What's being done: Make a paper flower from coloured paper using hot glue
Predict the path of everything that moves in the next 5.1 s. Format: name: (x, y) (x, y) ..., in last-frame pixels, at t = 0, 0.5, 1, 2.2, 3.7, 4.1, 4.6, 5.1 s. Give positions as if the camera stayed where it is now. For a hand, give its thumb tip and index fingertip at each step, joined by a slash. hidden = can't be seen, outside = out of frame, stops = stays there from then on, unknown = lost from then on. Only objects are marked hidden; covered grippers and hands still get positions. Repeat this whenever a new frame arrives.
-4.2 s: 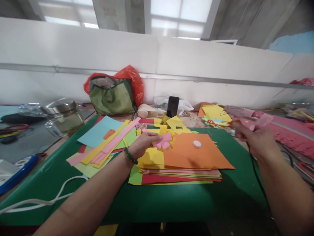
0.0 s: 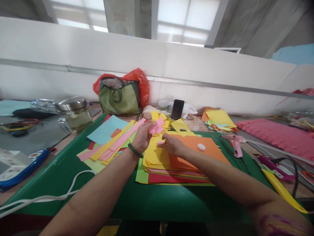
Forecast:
pink paper loop petal: (160, 143) (156, 143) (160, 172) (175, 141) (176, 138) stops
right hand: (159, 144)/(162, 140) (154, 144)/(160, 146) (164, 170)/(162, 170) (177, 137)/(178, 133) (178, 134)/(182, 134) (178, 135)/(180, 131) (179, 136)/(180, 131) (177, 136)/(178, 132)

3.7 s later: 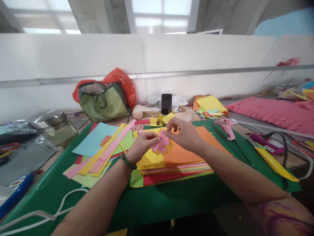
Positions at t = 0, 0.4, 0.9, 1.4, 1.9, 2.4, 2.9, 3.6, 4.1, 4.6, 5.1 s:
left hand: (164, 138)/(161, 142) (162, 139)/(160, 145) (162, 139)/(161, 145) (160, 138)/(161, 141) (161, 138)/(163, 141) (161, 138)/(163, 140) (162, 137)/(164, 139) (163, 135)/(164, 137) (163, 136)/(164, 139) (163, 135)/(163, 136) (162, 136)/(163, 135)
right hand: (165, 131)/(169, 130) (166, 132)/(167, 128) (166, 133)/(166, 127) (165, 133)/(164, 129) (165, 133)/(163, 128) (165, 133)/(164, 129) (165, 133)/(165, 126) (163, 128)/(166, 128) (163, 128)/(166, 132) (163, 132)/(165, 119) (163, 136)/(161, 123)

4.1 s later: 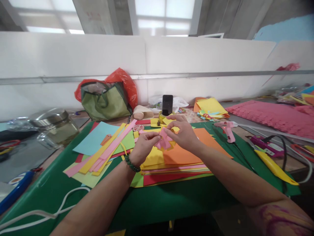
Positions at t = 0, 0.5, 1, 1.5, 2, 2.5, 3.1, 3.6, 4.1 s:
pink and yellow paper flower: (164, 139) (164, 138) (164, 139) (162, 138) (160, 134) (164, 137) (161, 135) (157, 132) (153, 128)
left hand: (165, 136)/(165, 140) (164, 135)/(165, 137) (164, 136)/(164, 135) (161, 134)/(160, 134) (161, 134)/(159, 135) (164, 139)/(161, 139) (164, 138)/(162, 138) unknown
right hand: (165, 128)/(167, 132) (165, 133)/(166, 120) (164, 136)/(162, 123) (168, 138)/(163, 124) (165, 138)/(162, 126) (165, 133)/(164, 123) (161, 138)/(161, 128) (191, 109)/(189, 119) (179, 123)/(177, 108)

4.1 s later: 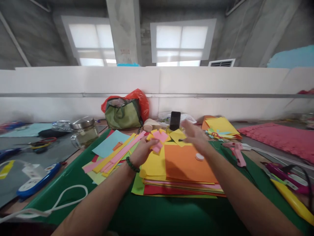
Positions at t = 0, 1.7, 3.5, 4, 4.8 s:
pink and yellow paper flower: (158, 139) (132, 129) (175, 153) stops
left hand: (159, 139)/(157, 139) (139, 131)/(136, 128) (183, 204)/(191, 211) (181, 184)/(180, 196) (165, 153)/(161, 161)
right hand: (182, 137)/(182, 124) (182, 136)/(179, 129) (208, 176)/(199, 187) (203, 175)/(198, 162) (227, 153)/(225, 158)

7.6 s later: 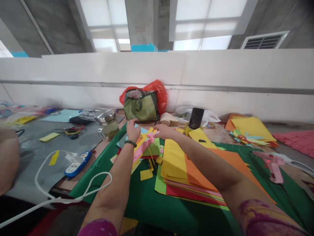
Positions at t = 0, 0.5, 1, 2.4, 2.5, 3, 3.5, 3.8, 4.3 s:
left hand: (141, 127)/(140, 119) (146, 122)/(145, 127) (164, 159)/(160, 153) (238, 227)/(226, 213) (233, 235)/outside (210, 235)/(223, 234) outside/(244, 218) outside (193, 189)/(188, 189)
right hand: (154, 137)/(152, 132) (181, 131)/(179, 139) (221, 212)/(218, 212) (212, 230)/(205, 232) (227, 221)/(210, 211) (238, 231)/(219, 221) (223, 232)/outside outside (245, 207)/(239, 203)

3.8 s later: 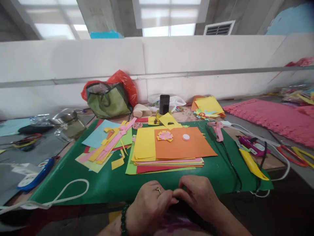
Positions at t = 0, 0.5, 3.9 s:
glass mug with steel lid: (69, 125) (69, 125) (136, 152)
left hand: (177, 204)/(178, 200) (156, 164)/(154, 165) (120, 149)/(123, 159)
right hand: (175, 188)/(183, 192) (191, 164)/(190, 163) (115, 167)/(120, 110)

